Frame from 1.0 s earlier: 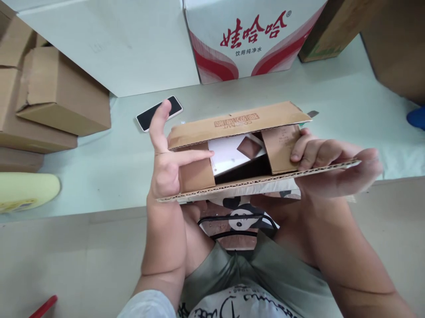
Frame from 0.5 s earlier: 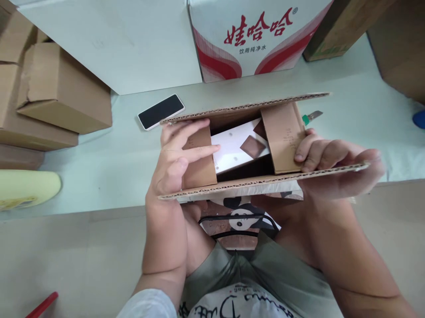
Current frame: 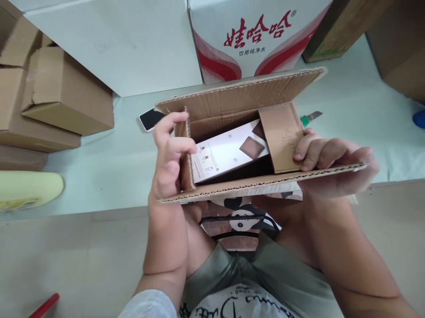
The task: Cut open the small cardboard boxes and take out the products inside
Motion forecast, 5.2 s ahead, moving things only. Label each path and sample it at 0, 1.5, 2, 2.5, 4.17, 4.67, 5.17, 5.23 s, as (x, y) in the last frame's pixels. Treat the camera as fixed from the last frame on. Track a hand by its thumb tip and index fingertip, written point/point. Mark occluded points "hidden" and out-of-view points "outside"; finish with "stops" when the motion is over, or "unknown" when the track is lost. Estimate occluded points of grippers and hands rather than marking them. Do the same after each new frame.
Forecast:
larger brown cardboard box with green print: (242, 141) (256, 134) (271, 136) (244, 138) (257, 162) stops
white Super Meal product box: (230, 151) (230, 151) (230, 151) (233, 155) hidden hidden outside outside
left hand: (174, 165)/(189, 156) (144, 175)/(177, 161) (153, 196)/(177, 158) (167, 191)/(180, 160) (189, 233)/(161, 171) unknown

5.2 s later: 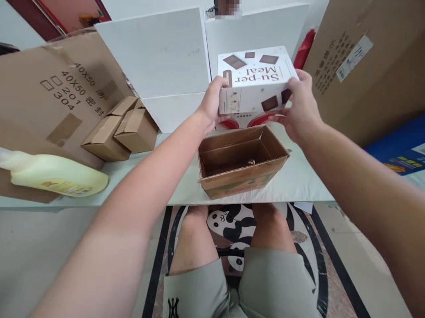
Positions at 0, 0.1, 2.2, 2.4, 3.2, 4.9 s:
larger brown cardboard box with green print: (242, 163) (242, 163) (242, 163) (242, 163) (242, 151) (296, 95)
right hand: (282, 86)/(287, 74) (276, 81)/(279, 74) (274, 111)/(275, 107) (280, 116)/(280, 114) (280, 157)/(273, 153) unknown

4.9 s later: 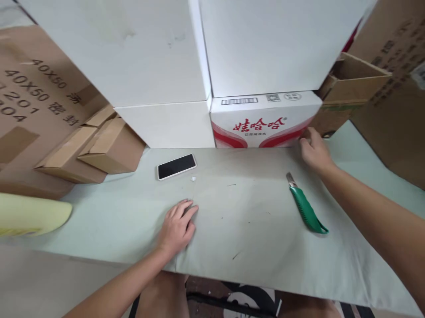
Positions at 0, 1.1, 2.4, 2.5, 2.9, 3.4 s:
green utility knife: (305, 206) (305, 206) (309, 205) (307, 204) (332, 197) (328, 183)
small plain brown cardboard box: (114, 146) (119, 147) (208, 208) (216, 208) (226, 200) (241, 210)
left hand: (188, 219)/(198, 207) (121, 155)/(98, 151) (189, 255)/(171, 217) (197, 263)/(180, 214) (194, 252)/(189, 201) (192, 254)/(197, 208)

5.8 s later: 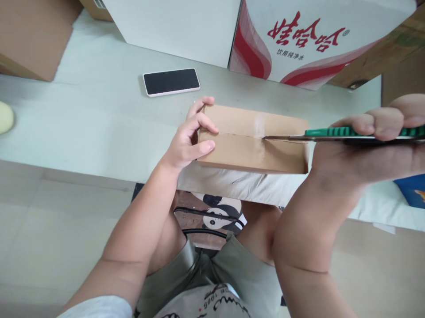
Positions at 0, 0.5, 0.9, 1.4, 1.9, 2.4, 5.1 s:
green utility knife: (345, 135) (358, 141) hidden hidden hidden (309, 157) (309, 157)
small plain brown cardboard box: (254, 141) (257, 141) (269, 143) (278, 141) (269, 144) (268, 144) (234, 171)
yellow product box: hidden hidden (258, 136) (258, 136) (258, 136) (258, 136) (226, 173)
left hand: (216, 151)/(207, 136) (213, 151)/(209, 133) (215, 167)/(212, 132) (204, 163)/(205, 145) (196, 152)/(218, 139) (180, 162)/(199, 147) (190, 183)/(200, 163)
right hand: outside/(411, 128) outside/(423, 130) unknown

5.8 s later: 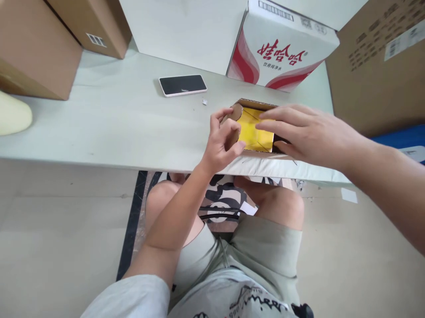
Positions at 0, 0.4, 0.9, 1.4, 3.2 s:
small plain brown cardboard box: (259, 131) (266, 128) (266, 129) (268, 131) (276, 121)
yellow product box: (256, 131) (256, 124) (255, 123) (262, 122) outside
left hand: (242, 148)/(239, 135) (239, 140)/(237, 129) (239, 137)/(236, 125) (240, 134)/(238, 125) outside
right hand: (274, 139)/(254, 131) (267, 132)/(247, 126) (257, 133)/(233, 127) (264, 126)/(245, 130) (396, 32)/outside

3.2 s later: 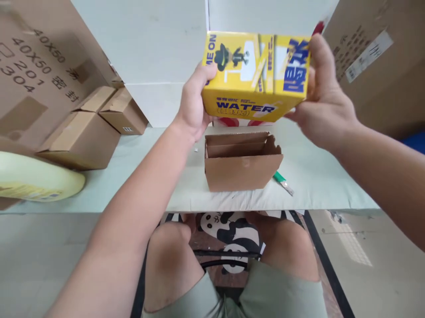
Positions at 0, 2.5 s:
left hand: (216, 61)/(232, 63) (205, 144)/(212, 149)
right hand: (281, 99)/(300, 34) (293, 103)/(280, 104)

